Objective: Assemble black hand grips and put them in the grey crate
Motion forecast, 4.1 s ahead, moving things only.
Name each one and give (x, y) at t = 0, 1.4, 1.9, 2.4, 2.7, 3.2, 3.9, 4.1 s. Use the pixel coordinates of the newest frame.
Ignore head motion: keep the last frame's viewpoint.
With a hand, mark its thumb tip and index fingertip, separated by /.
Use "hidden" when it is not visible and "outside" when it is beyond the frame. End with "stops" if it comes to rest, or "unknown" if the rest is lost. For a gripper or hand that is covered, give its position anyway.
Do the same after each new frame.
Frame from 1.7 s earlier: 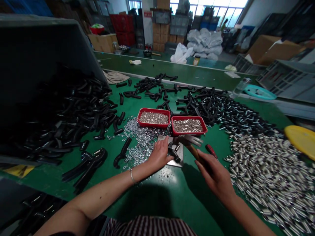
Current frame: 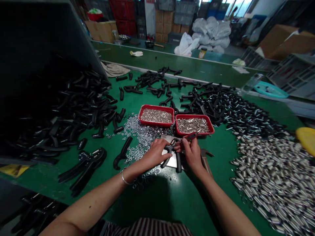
red-handled screwdriver: (185, 140) (216, 155) stops
left hand: (171, 154)/(170, 146) (149, 114)/(150, 115) (150, 117)/(152, 116) (173, 147)/(172, 147) (174, 148)/(172, 148) (172, 150)/(174, 148) (159, 130)/(162, 131) (157, 122)/(159, 123)
right hand: (184, 139)/(185, 138) (177, 123)/(177, 126) (164, 115)/(164, 115) (183, 130)/(183, 130) (194, 157)/(194, 157) (185, 153)/(185, 153) (174, 150)/(173, 151) (175, 150)/(171, 151)

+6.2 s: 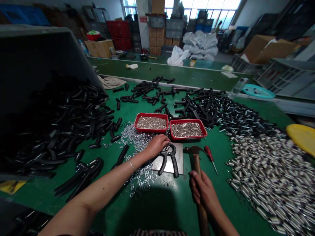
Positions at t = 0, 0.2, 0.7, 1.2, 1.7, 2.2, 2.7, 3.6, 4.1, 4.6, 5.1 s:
claw hammer with wooden handle: (199, 181) (199, 181) (198, 182) (200, 172) (200, 173) (199, 174) (200, 175) (199, 174) (191, 155) (189, 166) hidden
black hand grip with spring: (169, 158) (169, 158) (169, 158) (169, 158) (169, 158) (169, 158) (169, 158) (169, 158) (169, 158) (171, 159) (71, 170)
left hand: (168, 141)/(170, 142) (169, 142)/(170, 143) (169, 144)/(169, 145) (170, 143)/(170, 144) (169, 142)/(170, 144) (169, 145)/(169, 147) (169, 142)/(170, 143) (171, 145)/(171, 145) (168, 160)/(170, 156) (167, 162)/(161, 159) (70, 175)/(73, 172)
right hand: (193, 172)/(193, 177) (193, 172)/(194, 177) (192, 172)/(192, 177) (194, 165)/(193, 169) (197, 165)/(193, 166) (195, 168)/(192, 167) (197, 170)/(194, 172) (195, 170)/(191, 170) (187, 154)/(187, 157) (190, 169)/(190, 171) unknown

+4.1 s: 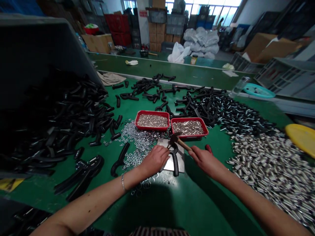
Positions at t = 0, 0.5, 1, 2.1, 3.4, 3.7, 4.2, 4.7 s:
claw hammer with wooden handle: (194, 153) (193, 164) hidden (198, 179) stops
black hand grip with spring: (171, 157) (173, 157) (74, 166) hidden (76, 167) stops
steel coil spring: hidden hidden hidden hidden (189, 160) (184, 162) (179, 167) (177, 164)
left hand: (170, 158)/(171, 154) (169, 161)/(163, 157) (71, 173)/(73, 169) unknown
right hand: (190, 153)/(189, 155) (192, 168)/(192, 169) unknown

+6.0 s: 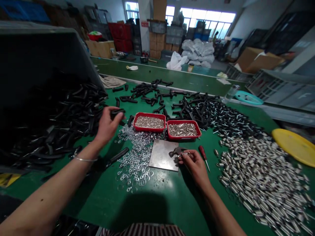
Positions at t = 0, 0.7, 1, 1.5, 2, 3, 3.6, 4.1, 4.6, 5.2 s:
short black grip handle: (117, 115) (160, 181) (137, 158) (153, 145) (162, 152) (162, 154) (164, 162) (168, 172) (162, 173) (163, 162)
steel coil spring: (186, 155) (170, 157) (134, 139) (153, 133) (162, 137) (160, 139) (162, 143) (165, 151) (161, 151) (162, 148)
adjusting screw with black knob: hidden hidden hidden hidden hidden hidden (219, 130) (178, 160) (175, 161) (174, 158)
left hand: (125, 118)/(122, 113) (177, 169)/(177, 166) (142, 142)/(145, 144) (158, 133)/(160, 134) (166, 138)/(166, 140) (165, 140)/(166, 145) (168, 143)/(168, 148) (174, 153)/(174, 154) (167, 153)/(167, 156) (170, 148)/(170, 150)
right hand: (184, 155)/(185, 153) (172, 154)/(171, 155) (160, 143)/(159, 144) (166, 140)/(167, 140) (168, 146)/(170, 147) (195, 140)/(192, 141) (217, 128)/(218, 129) (181, 160)/(183, 152) (176, 169)/(174, 161) (174, 163)/(173, 160)

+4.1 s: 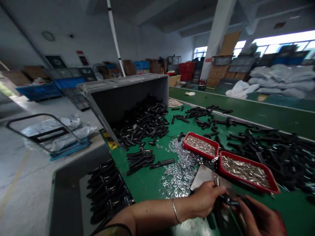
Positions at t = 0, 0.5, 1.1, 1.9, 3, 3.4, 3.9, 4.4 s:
short black grip handle: (217, 208) (210, 205) (213, 193) (213, 196) (216, 197) (209, 191) (212, 185) (212, 185)
steel coil spring: (217, 182) (212, 179) (216, 176) (214, 182) (213, 177) (220, 184) (229, 193) (229, 193)
adjusting screw with black knob: (234, 203) (228, 200) (227, 196) (220, 200) (223, 194) (220, 195) (217, 196) (217, 196)
left hand: (231, 190)/(229, 192) (221, 185)/(219, 189) (226, 181)/(225, 184) (222, 187)/(220, 190) (220, 180)/(220, 184) (224, 190)/(221, 190) (231, 164)/(232, 167) (234, 160)/(234, 161)
right hand: (239, 205)/(243, 197) (229, 212)/(228, 201) (230, 202)/(228, 199) (227, 196)/(215, 210) (225, 196)/(223, 196) (253, 231)/(249, 217) (247, 230)/(243, 230) (253, 230)/(247, 231)

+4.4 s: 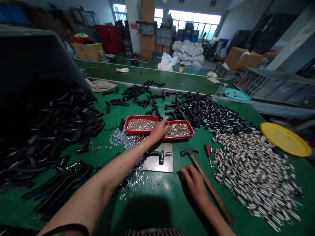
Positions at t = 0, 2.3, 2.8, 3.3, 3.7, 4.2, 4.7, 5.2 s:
long black hooked grip arm: (109, 163) hidden hidden hidden (153, 170) (156, 168) (156, 171) (151, 156)
short black grip handle: (157, 155) (161, 164) (169, 158) (166, 165) (167, 175) (167, 178) (164, 184) (157, 164)
steel coil spring: (168, 154) (172, 159) (183, 154) (175, 153) (169, 153) (170, 155) (171, 164) (163, 153)
adjusting screw with black knob: (161, 162) (170, 171) hidden hidden hidden hidden hidden (165, 164)
right hand: (183, 169)/(181, 172) (173, 163)/(171, 158) (183, 155)/(181, 153) (174, 154)/(171, 158) (168, 156)/(168, 158) (169, 158)/(169, 161) (166, 165)/(162, 165) (175, 132)/(176, 133)

